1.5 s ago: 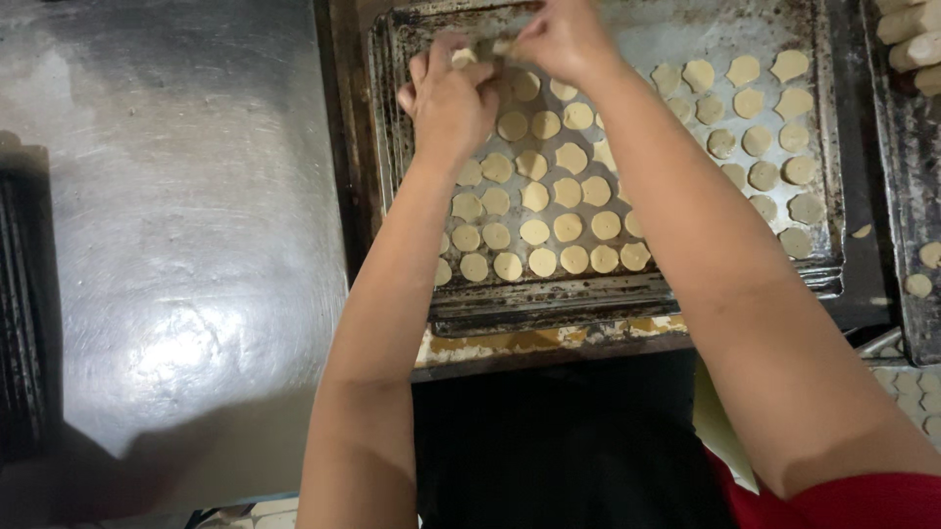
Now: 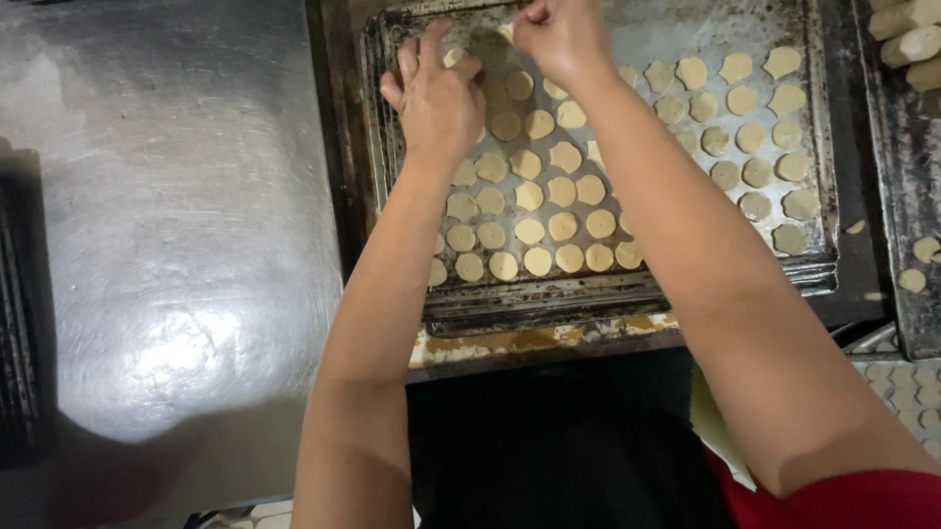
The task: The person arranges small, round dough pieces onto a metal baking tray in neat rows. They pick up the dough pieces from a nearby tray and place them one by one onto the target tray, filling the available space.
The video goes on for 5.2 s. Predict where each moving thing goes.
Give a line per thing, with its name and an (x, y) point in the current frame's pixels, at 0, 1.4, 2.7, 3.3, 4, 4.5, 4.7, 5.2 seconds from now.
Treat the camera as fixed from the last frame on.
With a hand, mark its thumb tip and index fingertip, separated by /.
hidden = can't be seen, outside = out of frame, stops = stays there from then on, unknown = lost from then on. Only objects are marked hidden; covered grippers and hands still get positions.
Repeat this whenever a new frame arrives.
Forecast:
stack of dough rounds: hidden hidden hidden hidden (556, 67) (487, 97) stops
left hand: (466, 91)/(477, 68) (462, 85)/(470, 48) (398, 138)/(380, 99) (431, 156)/(423, 117) (526, 98)/(529, 77) (485, 92)/(486, 74) (483, 87)/(489, 74) (486, 82)/(493, 74)
right hand: (519, 31)/(523, 30) (511, 41)/(511, 28) outside (811, 11)/outside (562, 85)/(557, 39) (514, 87)/(510, 58) (514, 87)/(511, 56) (512, 86)/(510, 39)

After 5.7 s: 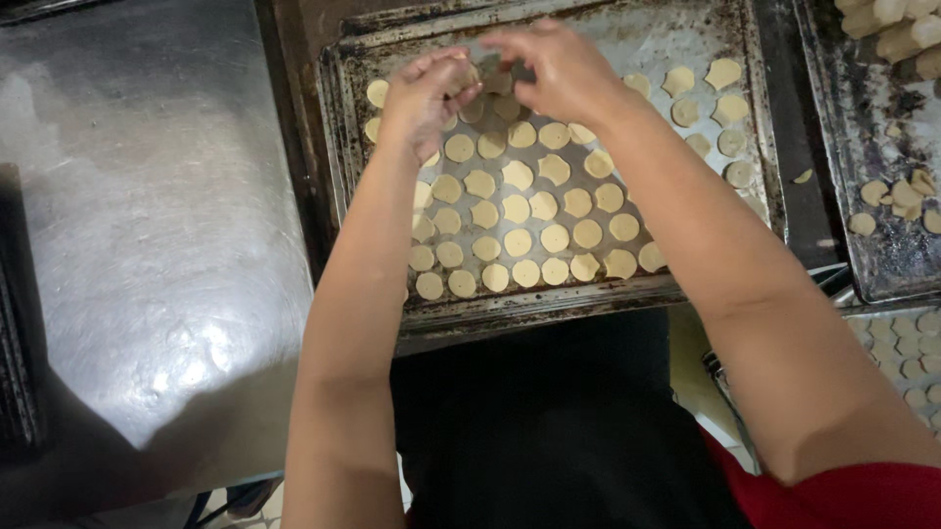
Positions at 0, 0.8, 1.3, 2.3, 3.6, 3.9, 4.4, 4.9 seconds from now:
stack of dough rounds: (462, 78) (481, 82) (530, 60) (598, 43) (615, 29) (596, 39) (565, 36) (513, 49)
left hand: (456, 62)/(462, 56) (474, 61)/(488, 61) (527, 57)/(529, 38) (593, 33)/(605, 20) (611, 22)/(620, 9) (592, 22)/(601, 11) (560, 24)/(568, 14) (509, 37)/(519, 23)
right hand: (523, 83)/(491, 39) (551, 30)/(556, 37) (553, 54)/(556, 19) (634, 42)/(640, 4) (647, 13)/outside (655, 20)/outside (582, 27)/outside (555, 37)/(563, 0)

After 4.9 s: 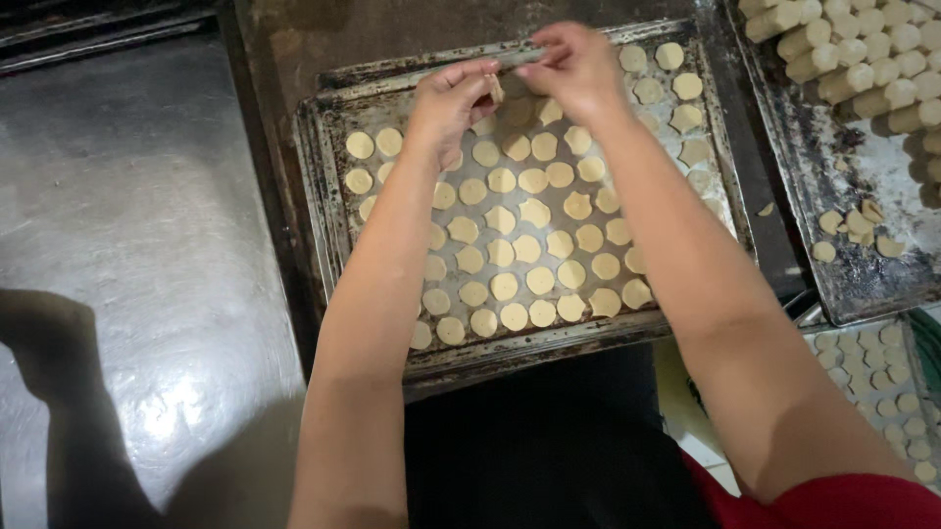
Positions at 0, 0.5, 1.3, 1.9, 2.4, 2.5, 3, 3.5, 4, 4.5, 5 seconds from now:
stack of dough rounds: (491, 90) (462, 94) (450, 92) (462, 103) (449, 103) hidden hidden hidden hidden hidden hidden
stack of dough rounds: hidden hidden hidden hidden hidden hidden hidden (727, 41) (367, 115) (361, 123) (334, 150)
left hand: (487, 79)/(496, 67) (458, 83)/(467, 72) (443, 78)/(447, 71) (457, 92)/(464, 80) (433, 105)/(428, 79) (418, 115)/(416, 92) (384, 127)/(384, 110) (416, 133)/(414, 114) (355, 112)/(357, 98) (355, 114)/(357, 99) (319, 138)/(323, 123)
right hand: (529, 78)/(534, 47) (482, 75)/(479, 52) (498, 85)/(493, 37) (520, 73)/(528, 25) (473, 87)/(470, 48) (480, 77)/(480, 41) (683, 21)/(708, 2) (706, 69)/(733, 30) (405, 85)/(399, 42) (393, 106)/(386, 67) (380, 112)/(376, 69)

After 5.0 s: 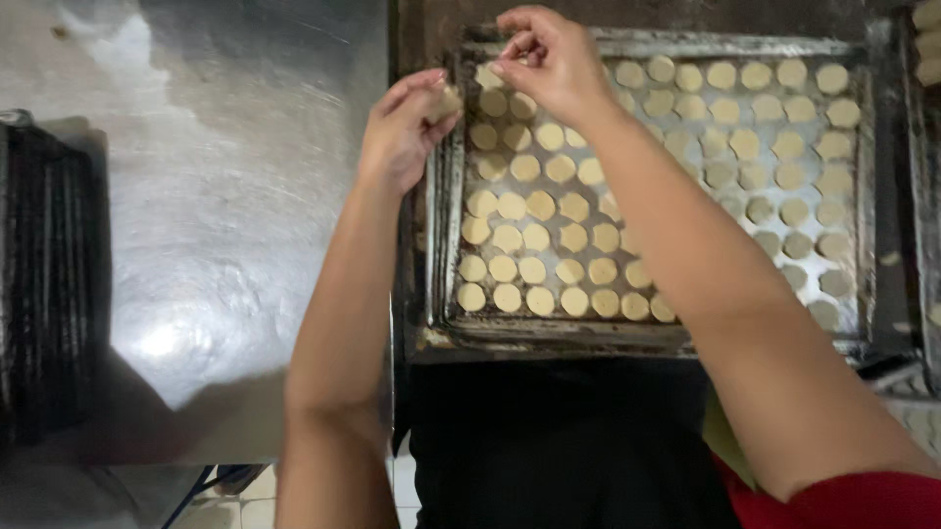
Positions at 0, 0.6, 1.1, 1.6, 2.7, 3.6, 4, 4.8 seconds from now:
silver baking tray: (654, 194) (592, 162) (390, 181) (572, 157) (915, 395) stops
stack of dough rounds: (444, 103) (394, 281) hidden hidden (569, 254) (448, 265) (451, 258) (505, 244)
dough round: hidden hidden hidden hidden hidden hidden (460, 236) (475, 216)
left hand: (434, 88)/(439, 74) (422, 281)/(404, 248) (240, 369)/(241, 344) (407, 295)/(395, 254) (579, 271)/(581, 226) (454, 268)/(449, 249) (460, 265)/(455, 244) (511, 246)/(512, 227)
right hand: (497, 70)/(502, 25) (784, 191)/(798, 186) (567, 103)/(578, 125) (813, 152)/(797, 156) (833, 199)/(820, 214) (469, 248)/(461, 221) (470, 252)/(465, 229) (545, 236)/(546, 206)

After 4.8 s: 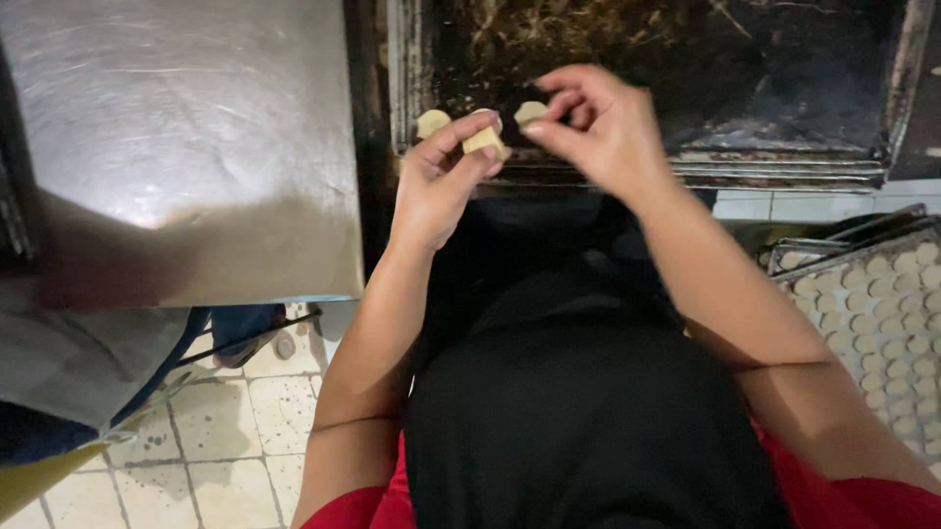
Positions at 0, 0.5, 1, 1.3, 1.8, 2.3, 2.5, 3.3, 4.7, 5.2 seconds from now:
stack of dough rounds: (482, 143) (552, 126) (590, 119) (628, 112) (688, 108) (745, 109) (771, 97) (729, 84) hidden hidden
dough round: (531, 115) (553, 95) (585, 66) stops
left hand: (490, 148)/(495, 118) (559, 135)/(558, 99) (595, 127)/(595, 106) (628, 121)/(633, 99) (687, 119)/(701, 94) (744, 117)/(764, 89) (766, 104)/(789, 75) (722, 93)/(740, 71) (653, 88)/(671, 62) (667, 89)/(678, 67)
right hand: (537, 133)/(544, 87) (584, 123)/(582, 91) (622, 121)/(625, 81) (657, 116)/(664, 84) (733, 109)/(768, 65) (794, 115)/(820, 64) (811, 101)/(849, 62) (814, 73)/(845, 29) outside outside

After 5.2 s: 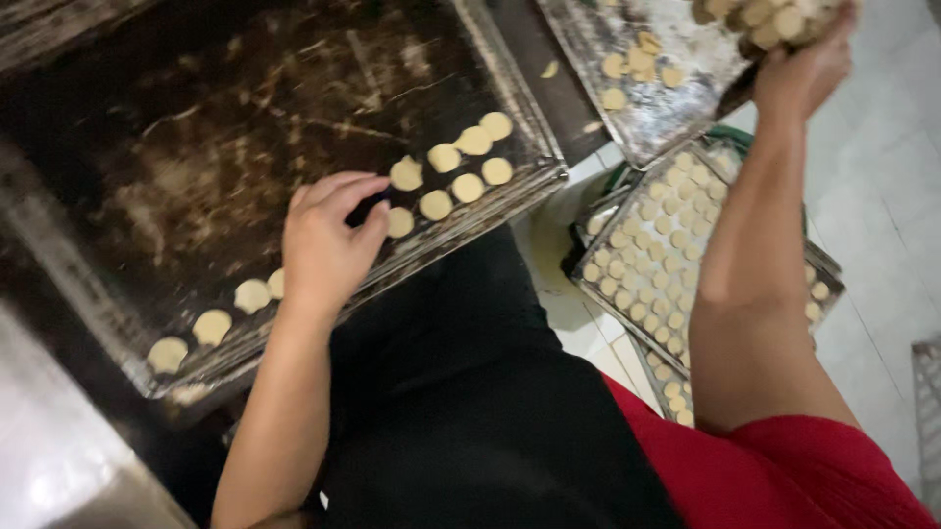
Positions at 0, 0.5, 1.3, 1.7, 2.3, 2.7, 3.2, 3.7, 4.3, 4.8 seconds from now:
stack of dough rounds: hidden hidden (382, 177) (380, 180) (340, 202) (305, 231) (263, 256) (211, 290) (145, 320) (115, 292)
left hand: (383, 207)/(381, 186) (387, 202)/(384, 176) (397, 187)/(384, 148) (394, 182)/(385, 156) (355, 209)/(350, 184) (315, 230)/(309, 203) (277, 262)/(262, 234) (226, 293)/(215, 265) (156, 322)/(144, 291) (112, 300)/(100, 272)
right hand: (784, 53)/outside (773, 38)/(804, 8) (532, 104)/(522, 59) (414, 154)/(406, 118) (375, 195)/(366, 164) (346, 209)/(322, 176) (299, 239)/(276, 211) (263, 232)/(239, 199) (182, 265)/(143, 238) (140, 253)/(117, 223)

